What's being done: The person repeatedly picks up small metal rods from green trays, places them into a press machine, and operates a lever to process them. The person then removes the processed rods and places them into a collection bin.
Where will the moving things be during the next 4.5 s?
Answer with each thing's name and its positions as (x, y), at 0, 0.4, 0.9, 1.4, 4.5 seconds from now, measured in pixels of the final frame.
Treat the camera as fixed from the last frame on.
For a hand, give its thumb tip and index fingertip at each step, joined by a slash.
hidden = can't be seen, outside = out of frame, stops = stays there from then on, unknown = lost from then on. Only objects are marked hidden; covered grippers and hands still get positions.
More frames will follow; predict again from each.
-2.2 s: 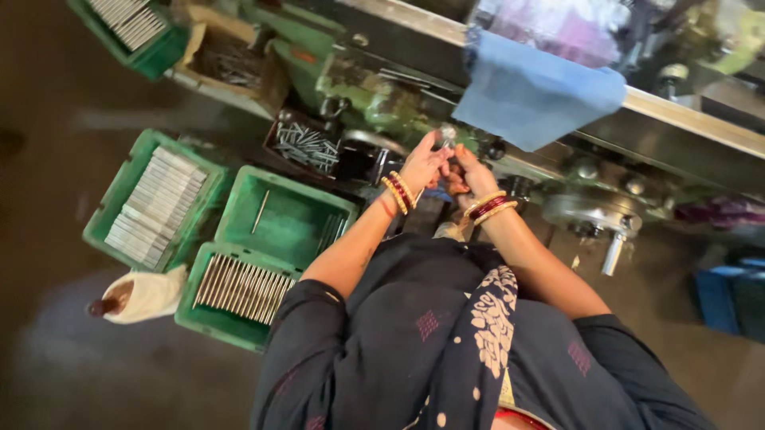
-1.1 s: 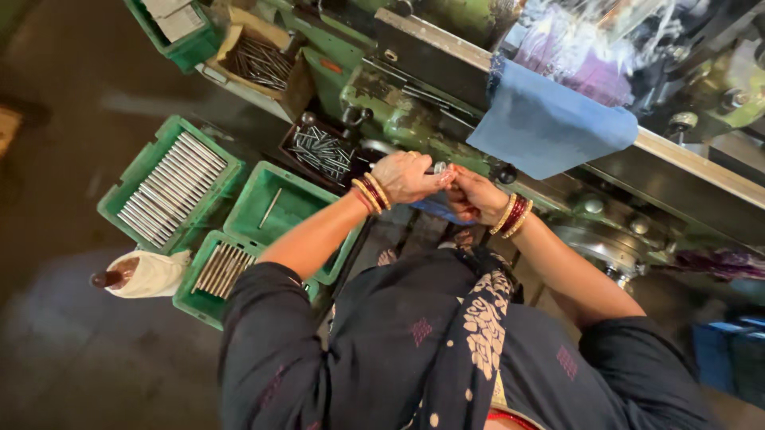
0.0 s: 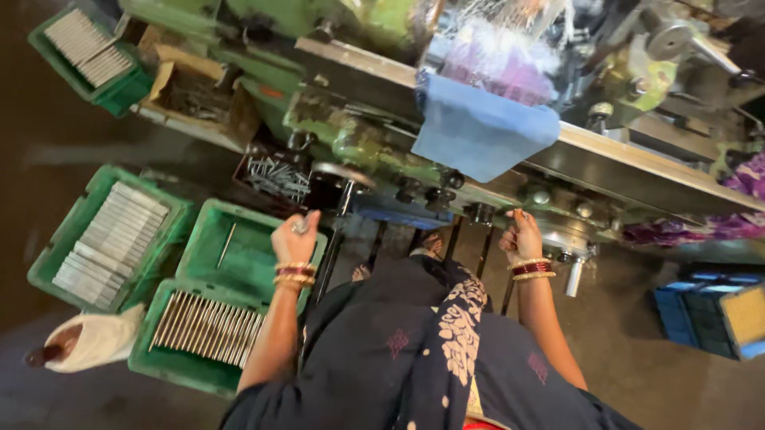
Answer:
polished steel rod: (299, 227) (362, 182) (319, 222) (324, 216) hidden
metal ring clamp with screw: (300, 226) (363, 182) (321, 221) (325, 216) hidden
thin metal pin: hidden (484, 177) (508, 205) (483, 190) hidden
left hand: (318, 211)/(304, 231) (383, 177)/(362, 188) (338, 211)/(320, 228) (343, 206)/(324, 222) unknown
right hand: (519, 208)/(511, 213) (479, 176)/(473, 180) (502, 200)/(497, 203) (477, 189)/(472, 192) (734, 69)/(738, 51)

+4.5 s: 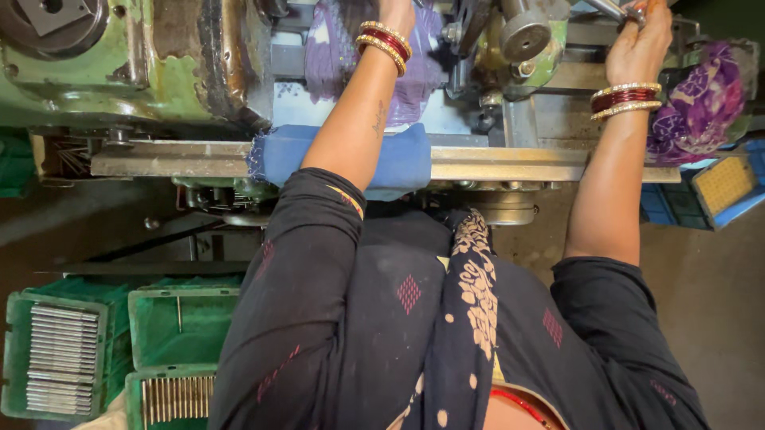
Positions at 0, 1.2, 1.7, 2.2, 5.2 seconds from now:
steel lever with black knob: (612, 8) outside (592, 27) (605, 10) hidden
right hand: (640, 23)/(641, 0) (642, 9)/outside (608, 45)/(614, 29) outside (385, 157)/(387, 160)

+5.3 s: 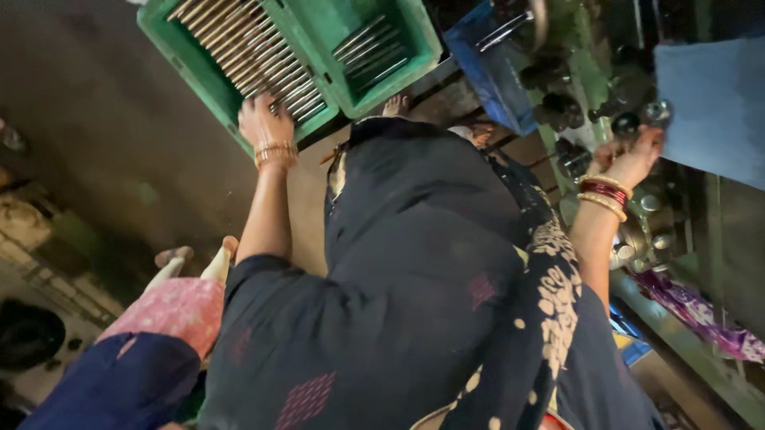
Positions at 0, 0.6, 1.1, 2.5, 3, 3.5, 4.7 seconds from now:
polished steel rod: (285, 100) (275, 64) (546, 82) (555, 119) (575, 153) (473, 60) (748, 163)
metal ring clamp with screw: (656, 112) (621, 92) (587, 51) (555, 119) (575, 153) (473, 60) (749, 163)
thin metal pin: hidden hidden hidden hidden hidden (601, 209) outside
left hand: (284, 95)/(269, 86) (276, 42)/(274, 41) (578, 73)/(600, 42) (600, 133)/(590, 117) (598, 158)/(585, 141) (497, 66)/(472, 63) outside/(762, 153)
right hand: (666, 125)/(649, 123) (631, 108)/(614, 110) (586, 78)/(564, 84) (564, 116)/(539, 117) (604, 144)/(574, 144) (601, 192)/(594, 192) outside

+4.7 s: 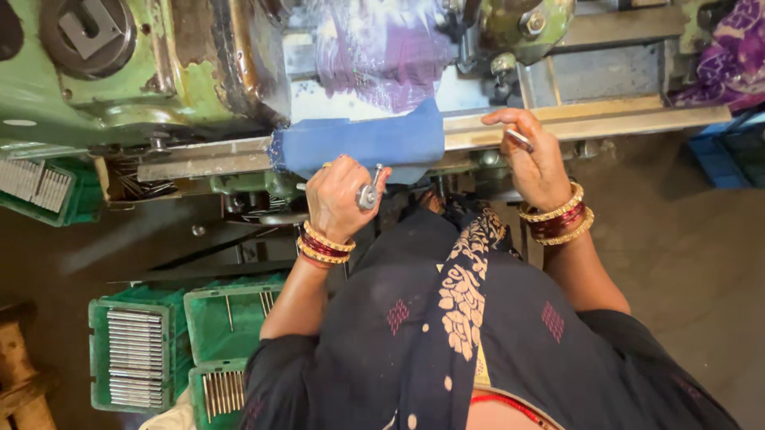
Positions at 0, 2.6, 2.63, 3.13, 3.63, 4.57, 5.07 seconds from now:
polished steel rod: (366, 198) outside outside outside outside hidden hidden
right hand: (506, 130)/(490, 121) outside outside outside outside outside outside

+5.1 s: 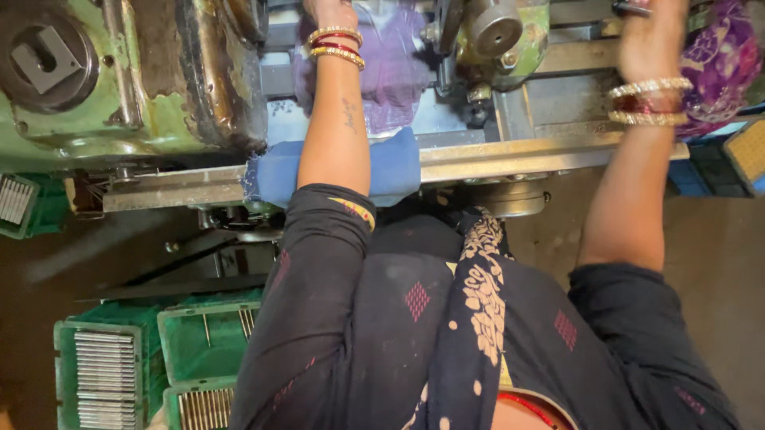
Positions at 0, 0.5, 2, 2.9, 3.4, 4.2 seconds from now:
steel lever with black knob: (629, 7) outside hidden hidden hidden hidden
metal ring clamp with screw: hidden hidden (298, 260) (356, 184) (395, 164) hidden
left hand: outside (414, 18)/(381, 0) (295, 263)/(275, 256) (234, 319)/(232, 319) (255, 402)/(243, 407) unknown
right hand: (651, 21)/outside (551, 165)/(560, 154) (310, 252)/(313, 258) (368, 192)/(372, 190) (408, 167)/(408, 166) (332, 215)/(341, 223)

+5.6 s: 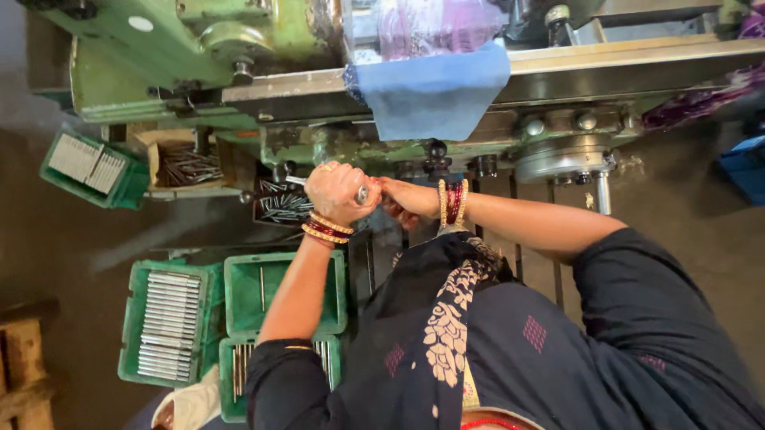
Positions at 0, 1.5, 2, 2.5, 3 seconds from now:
polished steel rod: (361, 195) (306, 238) (304, 233) (309, 232) (321, 225)
metal ring clamp with screw: (361, 195) (306, 237) (305, 232) (309, 231) (321, 224)
thin metal pin: hidden (450, 180) (449, 184) (450, 186) (450, 201)
left hand: (374, 178)/(359, 189) (319, 220)/(318, 235) (320, 216)/(317, 234) (326, 215)/(323, 232) (339, 210)/(333, 228)
right hand: (376, 183)/(389, 203) (439, 181)/(435, 185) (442, 185)/(438, 190) (443, 187)/(439, 192) (439, 204)/(438, 207)

